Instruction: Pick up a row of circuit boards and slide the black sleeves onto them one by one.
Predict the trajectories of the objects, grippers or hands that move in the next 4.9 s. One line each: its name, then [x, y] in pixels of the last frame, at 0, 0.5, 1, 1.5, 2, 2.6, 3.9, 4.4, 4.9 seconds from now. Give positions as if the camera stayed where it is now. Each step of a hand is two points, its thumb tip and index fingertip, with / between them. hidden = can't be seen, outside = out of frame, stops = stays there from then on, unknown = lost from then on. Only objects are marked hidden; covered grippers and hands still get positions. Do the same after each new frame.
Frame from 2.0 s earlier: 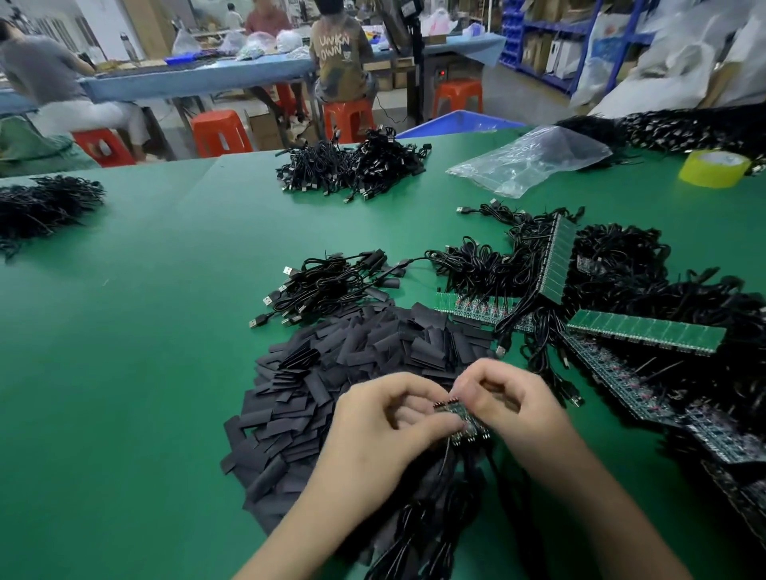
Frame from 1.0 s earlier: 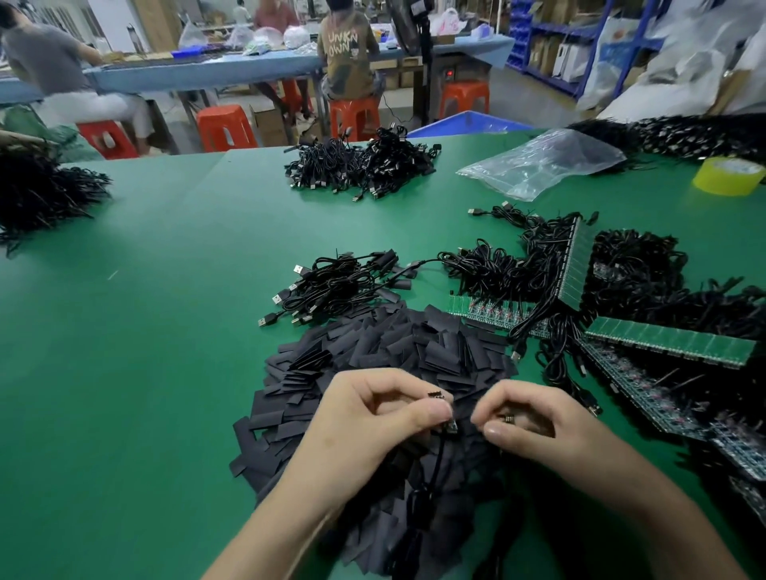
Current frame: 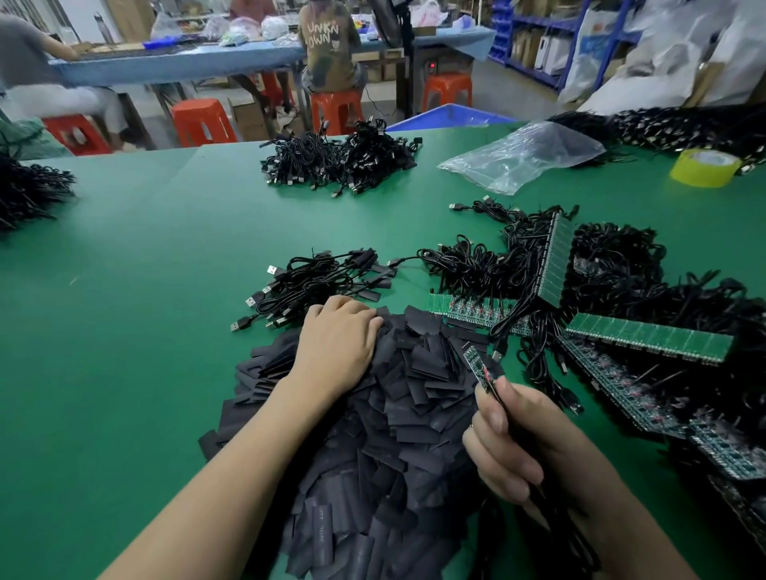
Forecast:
small circuit board with black USB cable: [479, 367] [467, 366] [436, 387] [439, 393] [416, 416] [411, 452] [410, 434] [412, 436] [416, 419]
black sleeve: hidden [380, 326] [385, 323] [402, 425] [384, 416] [389, 446] [388, 436] [396, 436] [394, 413]
left hand: [377, 314]/[375, 316] [373, 326]/[378, 321] [373, 321]/[383, 318] [411, 433]/[418, 398] [381, 421]/[388, 396] [386, 446]/[400, 421] [395, 446]/[398, 418] [397, 445]/[396, 411] [379, 428]/[372, 398]
right hand: [489, 378]/[491, 428] [477, 377]/[478, 430] [450, 387]/[421, 417] [425, 414]/[420, 446] [426, 417]/[447, 475] [414, 447]/[460, 492] [422, 432]/[417, 443] [417, 437]/[417, 451] [424, 421]/[425, 436]

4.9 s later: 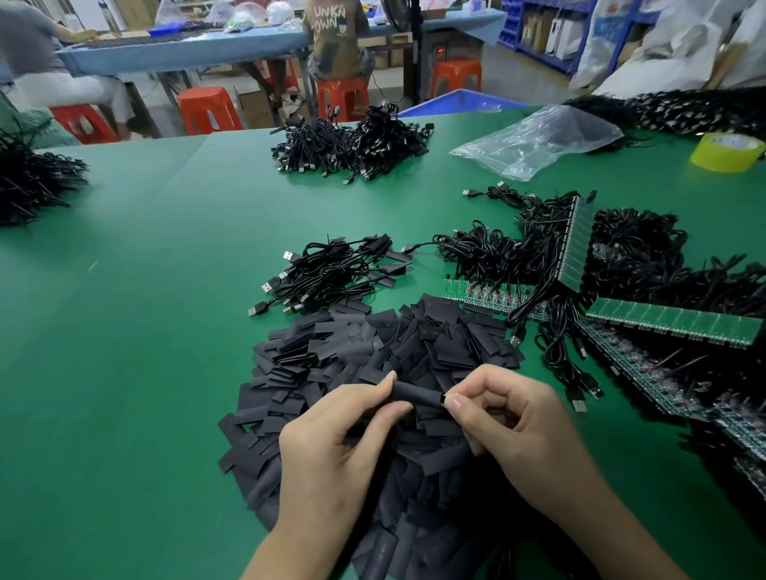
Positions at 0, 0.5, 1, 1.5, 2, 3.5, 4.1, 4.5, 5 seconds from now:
small circuit board with black USB cable: [440, 399] [434, 399] [428, 412] [426, 419] [439, 394] [458, 384] [469, 371] [355, 250] [344, 255]
black sleeve: [418, 393] [414, 391] [420, 411] [424, 419] [414, 388] [442, 356] [511, 269] [436, 250] [370, 234]
left hand: [402, 409]/[396, 379] [412, 407]/[397, 369] [413, 412]/[409, 394] [415, 420]/[415, 400] [390, 398]/[386, 377] [456, 427]/[410, 341] [463, 399]/[468, 367] [345, 247]/[332, 226] [542, 452]/[506, 401]
right hand: [448, 402]/[449, 416] [443, 402]/[444, 417] [436, 412]/[436, 423] [434, 418]/[433, 427] [450, 397]/[448, 405] [454, 381]/[463, 400] [589, 326]/[540, 324] [569, 335]/[540, 340] [583, 335]/[552, 343]

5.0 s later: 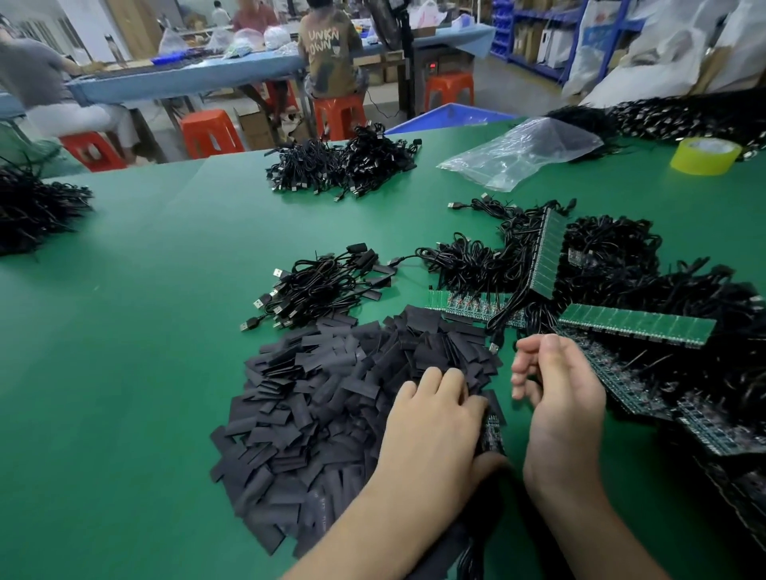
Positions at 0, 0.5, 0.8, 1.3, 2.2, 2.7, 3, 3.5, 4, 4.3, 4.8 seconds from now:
small circuit board with black USB cable: [488, 431] [480, 420] [425, 402] [411, 413] [443, 364] [456, 357] [464, 351] [418, 385] [408, 404] [406, 407] [404, 425]
small circuit board with black USB cable: [497, 431] [491, 420] [433, 400] [417, 418] [435, 402] [445, 394] stops
black sleeve: hidden hidden hidden hidden hidden hidden [392, 341] [407, 426] [381, 403] [381, 405] [381, 420]
left hand: [514, 454]/[482, 405] [477, 429]/[477, 408] [428, 407]/[424, 393] [412, 416]/[419, 407] [402, 341]/[409, 332] [417, 335]/[414, 324] [394, 345]/[392, 342] [419, 436]/[416, 406] [374, 412]/[374, 389] [375, 414]/[378, 388] [374, 421]/[383, 399]
right hand: [547, 340]/[518, 349] [473, 353]/[462, 383] [427, 396]/[437, 421] [414, 400]/[420, 433] [444, 381]/[444, 416] [465, 364]/[463, 395] [472, 359]/[464, 390] [417, 403]/[427, 431] [421, 403]/[448, 442] [415, 406]/[444, 445] [410, 425]/[441, 459]

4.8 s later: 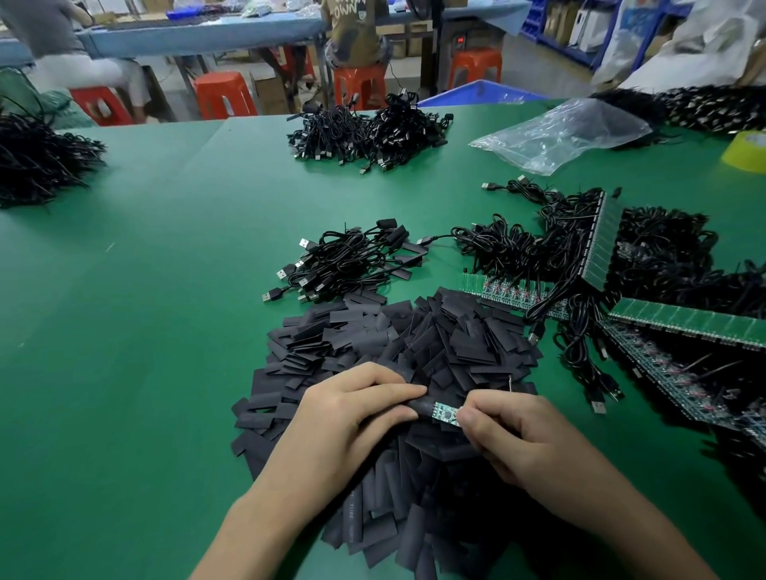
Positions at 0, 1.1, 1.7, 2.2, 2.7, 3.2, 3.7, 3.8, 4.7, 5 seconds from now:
small circuit board with black USB cable: [446, 414] [450, 419] [450, 425] [449, 416] [450, 423] [452, 414] [453, 408] [450, 407] [542, 375] [505, 348]
black sleeve: [420, 407] [433, 418] [429, 424] [424, 414] [429, 420] [431, 406] [433, 393] [434, 390] [539, 310] [548, 275]
left hand: [413, 407]/[423, 384] [432, 416]/[437, 391] [436, 421]/[439, 402] [430, 415]/[431, 394] [431, 418]/[435, 400] [433, 413]/[432, 383] [427, 402]/[412, 374] [440, 411]/[416, 369] [555, 481]/[525, 397] [467, 385]/[477, 369]
right hand: [454, 414]/[487, 453] [448, 415]/[459, 448] [451, 425]/[455, 440] [456, 416]/[454, 432] [452, 423]/[456, 441] [453, 414]/[455, 434] [456, 408]/[461, 430] [455, 407]/[461, 432] [538, 351]/[523, 352] [573, 328]/[531, 321]

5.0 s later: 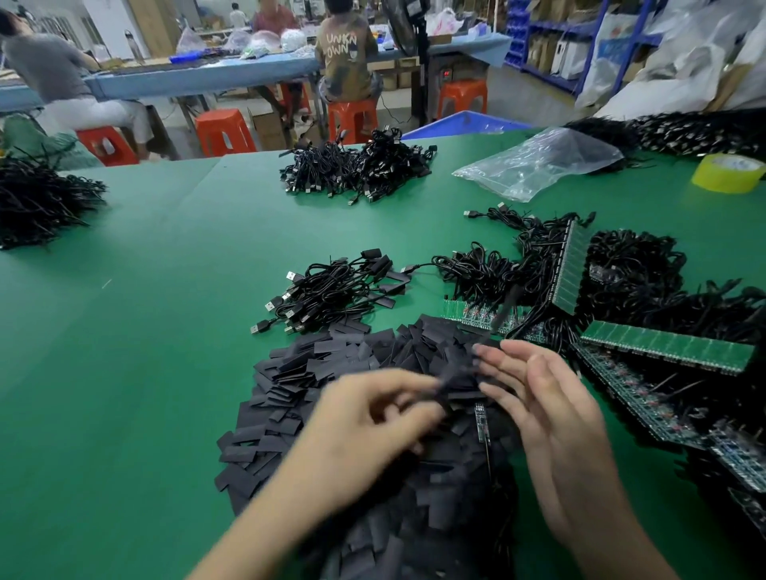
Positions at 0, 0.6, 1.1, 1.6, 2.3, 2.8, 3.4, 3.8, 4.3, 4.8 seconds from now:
small circuit board with black USB cable: [458, 380] [333, 286] [339, 273] [339, 279] hidden hidden hidden hidden hidden hidden
small circuit board with black USB cable: [482, 423] [482, 423] [482, 423] [488, 424] [473, 368] [473, 372] [472, 371] [469, 373] [462, 378] [434, 397]
black sleeve: hidden hidden hidden hidden hidden hidden hidden [369, 328] [372, 332] [423, 443]
left hand: [438, 413]/[447, 397] [335, 312]/[328, 269] [328, 294]/[316, 256] [518, 432]/[474, 399] [448, 366]/[448, 364] [346, 312]/[351, 306] [367, 331]/[367, 328] [366, 329]/[369, 326] [372, 332]/[369, 334] [437, 448]/[440, 420]
right hand: [533, 356]/[499, 349] [526, 364]/[492, 360] [530, 358]/[508, 362] [528, 363]/[508, 368] [469, 391]/[467, 422] [478, 392]/[479, 426] [475, 395]/[475, 427] [474, 397]/[473, 430] [471, 397]/[469, 436] [433, 423]/[450, 453]

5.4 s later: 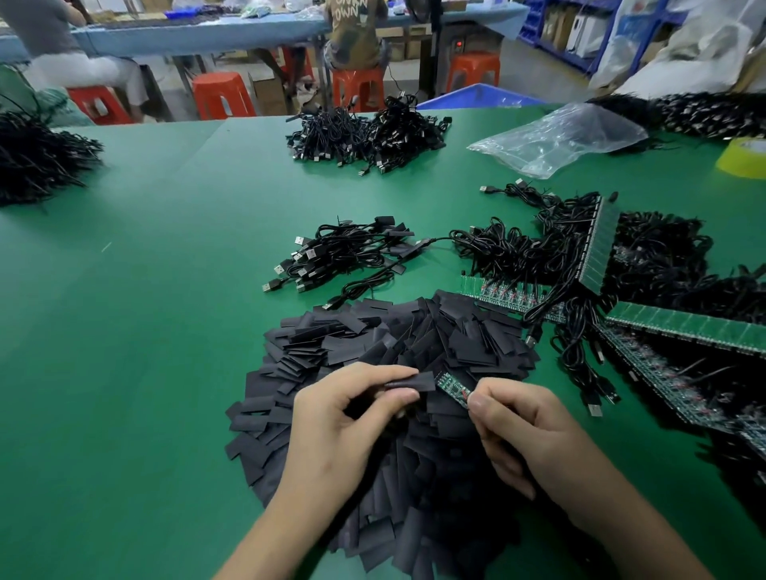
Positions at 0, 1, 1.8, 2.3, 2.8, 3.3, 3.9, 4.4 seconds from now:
small circuit board with black USB cable: [455, 389] [448, 406] [458, 395] [455, 415] [448, 433] [448, 438] [451, 444] [455, 437]
black sleeve: [412, 383] [414, 390] [413, 389] [415, 405] [409, 423] [410, 423] [424, 437] [427, 433]
left hand: [411, 391]/[416, 371] [413, 395]/[419, 373] [411, 395]/[417, 376] [414, 407]/[420, 387] [421, 427]/[424, 405] [423, 432]/[426, 408] [439, 447]/[442, 421] [443, 441]/[440, 417]
right hand: [468, 398]/[492, 440] [461, 411]/[488, 451] [473, 401]/[501, 442] [468, 417]/[501, 456] [458, 436]/[502, 469] [459, 440]/[500, 472] [453, 439]/[491, 474] [454, 439]/[482, 473]

